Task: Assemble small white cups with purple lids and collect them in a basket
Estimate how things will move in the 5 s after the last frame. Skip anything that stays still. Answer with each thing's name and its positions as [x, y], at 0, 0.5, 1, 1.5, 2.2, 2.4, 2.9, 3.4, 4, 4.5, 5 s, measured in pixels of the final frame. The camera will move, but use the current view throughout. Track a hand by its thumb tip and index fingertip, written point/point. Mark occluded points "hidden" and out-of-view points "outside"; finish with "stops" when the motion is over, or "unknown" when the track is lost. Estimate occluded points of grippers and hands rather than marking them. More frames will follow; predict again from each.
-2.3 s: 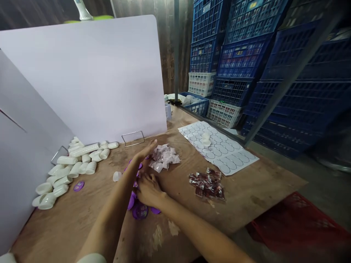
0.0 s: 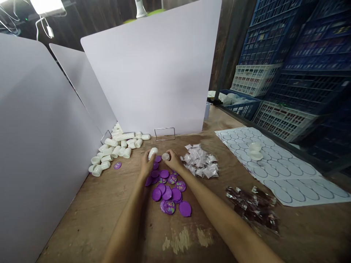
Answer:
small white cup: hidden hidden hidden [164, 166] [164, 166] [164, 166] [164, 166] [164, 166] [164, 166] [166, 160] [172, 186]
small white cup: [166, 156] [172, 159] stops
small white cup: hidden hidden hidden hidden hidden hidden hidden [150, 151] [155, 159] stops
small white cup: [152, 153] [156, 168] [158, 167] [153, 159] [150, 156] [151, 153] [146, 153] [136, 162] [143, 162] stops
left hand: [153, 153]/[153, 151] [158, 169]/[157, 167] [164, 168]/[163, 159] [156, 157]/[152, 154] [147, 150]/[150, 151] [145, 150]/[149, 151] [142, 150]/[143, 155] [134, 153]/[137, 159] [150, 164]/[147, 161] [174, 160]/[169, 157] [165, 174]/[171, 178]
right hand: [166, 158]/[165, 153] [179, 155]/[176, 156] [161, 162]/[160, 160] [162, 152]/[163, 153] [159, 148]/[159, 148] [149, 156]/[147, 152] [147, 153]/[147, 152] [150, 155]/[145, 149] [187, 168]/[184, 166] [186, 168]/[187, 165] [189, 169]/[185, 170]

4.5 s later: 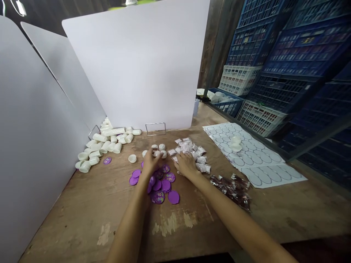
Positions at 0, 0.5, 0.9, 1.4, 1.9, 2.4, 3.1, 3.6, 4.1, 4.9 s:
small white cup: [157, 154] [162, 177] [178, 188] [171, 188] [163, 190] [155, 192] [165, 190] [165, 190] [137, 191] [125, 196]
small white cup: [163, 154] [163, 154] [163, 154] [163, 154] [163, 154] [163, 154] [163, 154] [163, 154] [163, 154] [158, 183]
purple lid: hidden hidden hidden hidden hidden [174, 177] [168, 188] [167, 186] [138, 187] [124, 193]
small white sachet: hidden [181, 162] [178, 187] [172, 188] hidden hidden hidden hidden hidden hidden
dark red sachet: hidden hidden hidden [207, 174] [165, 187] [156, 192] hidden hidden hidden hidden
left hand: [164, 154]/[159, 152] [156, 168]/[161, 171] [175, 179]/[176, 180] [173, 182]/[174, 182] unknown
right hand: [175, 161]/[176, 158] [178, 161]/[174, 162] [186, 180]/[179, 179] [203, 175]/[202, 175] [167, 184]/[164, 183] [173, 182]/[171, 179] [168, 195]/[162, 183] [169, 191]/[162, 183] [165, 184]/[157, 178] [181, 172]/[180, 173]

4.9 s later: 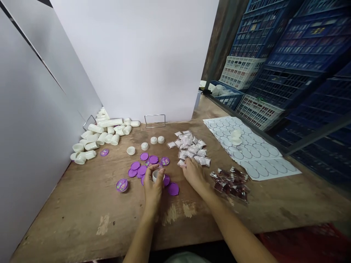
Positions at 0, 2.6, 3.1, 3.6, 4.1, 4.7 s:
small white cup: [156, 175] hidden [183, 187] [166, 193] [151, 191] [162, 188]
purple lid: [165, 161] [165, 161] [165, 161] [165, 161] [166, 164] [163, 183]
dark red sachet: hidden hidden [186, 185] [167, 192] [151, 192] hidden
right hand: [180, 164]/[179, 165] [197, 188]/[191, 180] [189, 191]/[183, 188] [175, 198]/[166, 196] [168, 167]/[164, 164] [166, 193]/[158, 181]

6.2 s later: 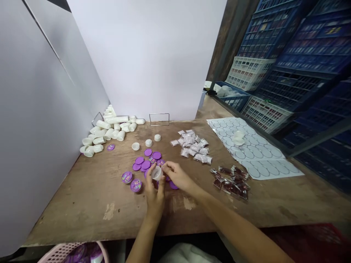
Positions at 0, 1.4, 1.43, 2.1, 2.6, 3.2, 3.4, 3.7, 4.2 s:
small white cup: [157, 173] [185, 181] [185, 179] [174, 185] [158, 187] [170, 183] [173, 179] stops
purple lid: hidden hidden hidden hidden [168, 174] [170, 180] [175, 176] stops
dark red sachet: hidden hidden hidden [181, 185] [158, 187] hidden hidden hidden hidden
left hand: [164, 176]/[157, 165] [184, 170]/[187, 169] [184, 170]/[187, 169] [173, 178]/[176, 174] [159, 180]/[159, 176] [167, 179]/[168, 168] [173, 180]/[170, 172] [173, 181]/[170, 179] [173, 182]/[170, 181]
right hand: [163, 161]/[163, 167] [197, 173]/[192, 175] [202, 171]/[195, 171] [176, 182]/[174, 187] [170, 170]/[171, 171] [173, 188]/[167, 179] [178, 183]/[172, 176] [177, 183]/[173, 175] [175, 184]/[170, 174]

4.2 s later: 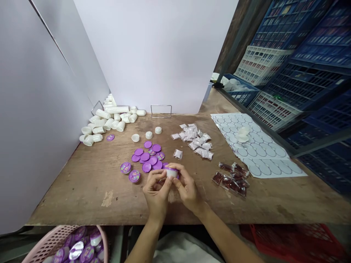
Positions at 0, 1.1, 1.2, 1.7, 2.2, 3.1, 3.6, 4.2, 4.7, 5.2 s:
small white cup: [171, 173] [142, 185] [136, 182] [133, 189] stops
small white cup: [158, 130] [157, 130] [157, 132] [160, 173] [166, 174] [162, 186] [161, 194] [163, 189] [168, 183] [167, 182]
purple lid: [172, 169] [142, 183] [136, 180] [132, 187] stops
purple lid: hidden hidden hidden hidden hidden hidden hidden [164, 186] [171, 180] [169, 179]
small white sachet: [178, 154] hidden hidden [178, 152] [168, 172] hidden hidden hidden hidden hidden
dark red sachet: hidden hidden hidden hidden hidden [164, 186] [161, 194] hidden hidden hidden
left hand: [171, 176]/[168, 174] [147, 185]/[144, 180] [141, 183]/[138, 178] [165, 178]/[161, 165] [167, 170]/[170, 166] [157, 177]/[165, 180] [159, 187]/[159, 187] [163, 185]/[162, 184] [169, 183]/[165, 179] [169, 182]/[168, 174]
right hand: [172, 178]/[169, 167] [159, 136]/[155, 132] [159, 134]/[154, 129] [168, 156]/[168, 162] [169, 170]/[167, 174] [165, 190]/[163, 194] [167, 185]/[164, 183] [168, 192]/[159, 186] [174, 186]/[169, 179] [170, 187]/[166, 179]

